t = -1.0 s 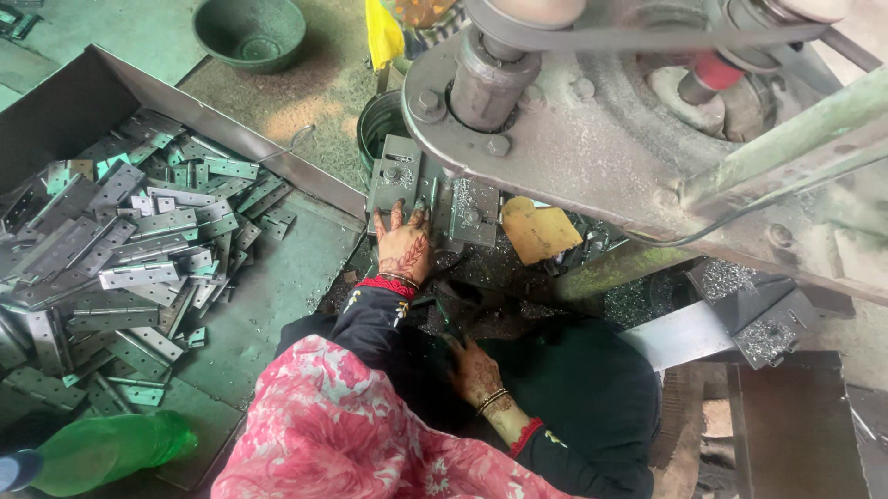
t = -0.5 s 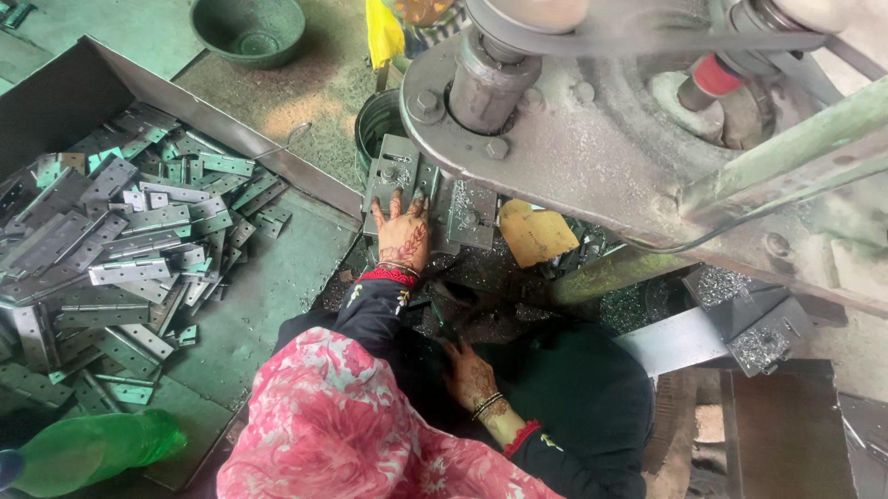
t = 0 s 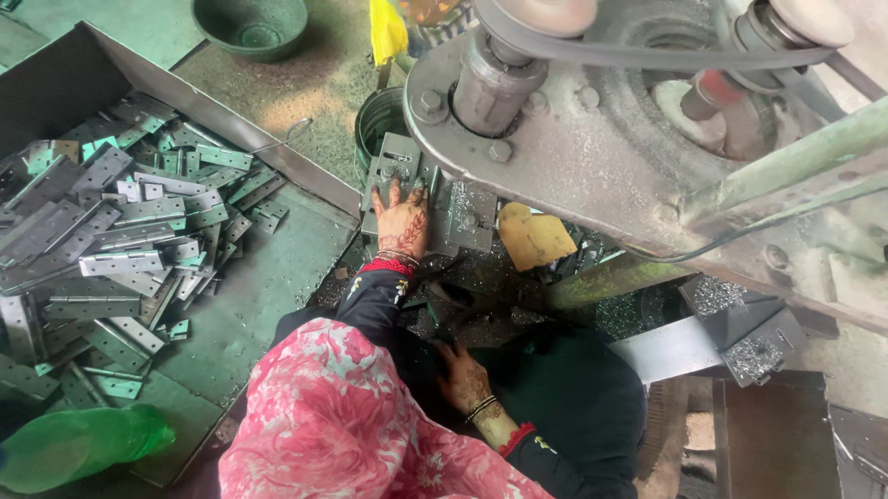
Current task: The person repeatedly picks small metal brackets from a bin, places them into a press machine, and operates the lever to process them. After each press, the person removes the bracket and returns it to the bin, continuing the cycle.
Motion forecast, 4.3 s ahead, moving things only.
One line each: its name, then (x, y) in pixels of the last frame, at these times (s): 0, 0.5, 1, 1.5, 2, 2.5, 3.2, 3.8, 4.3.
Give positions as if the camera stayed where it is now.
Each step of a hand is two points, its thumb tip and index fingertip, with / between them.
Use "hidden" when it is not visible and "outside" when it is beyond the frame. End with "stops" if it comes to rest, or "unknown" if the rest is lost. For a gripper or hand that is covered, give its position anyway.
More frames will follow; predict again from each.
bent green press lever: (437, 322) (434, 321) (435, 317) (434, 313) (438, 322) (437, 322) (437, 311) (443, 307) (434, 300)
left hand: (418, 211)/(427, 190) (422, 214)/(429, 191) (420, 214)/(427, 193) (420, 214)/(425, 190) (421, 219)/(426, 197) (270, 248)/(268, 236) (146, 220)/(148, 208) (184, 210)/(172, 208) (230, 262)/(231, 256)
right hand: (437, 376)/(434, 338) (438, 375)/(434, 336) (443, 357)/(442, 328) (444, 357)/(443, 327) (443, 367)/(439, 335) (444, 350)/(440, 323) (450, 355)/(447, 326) (456, 355)/(453, 324) (444, 343)/(442, 318)

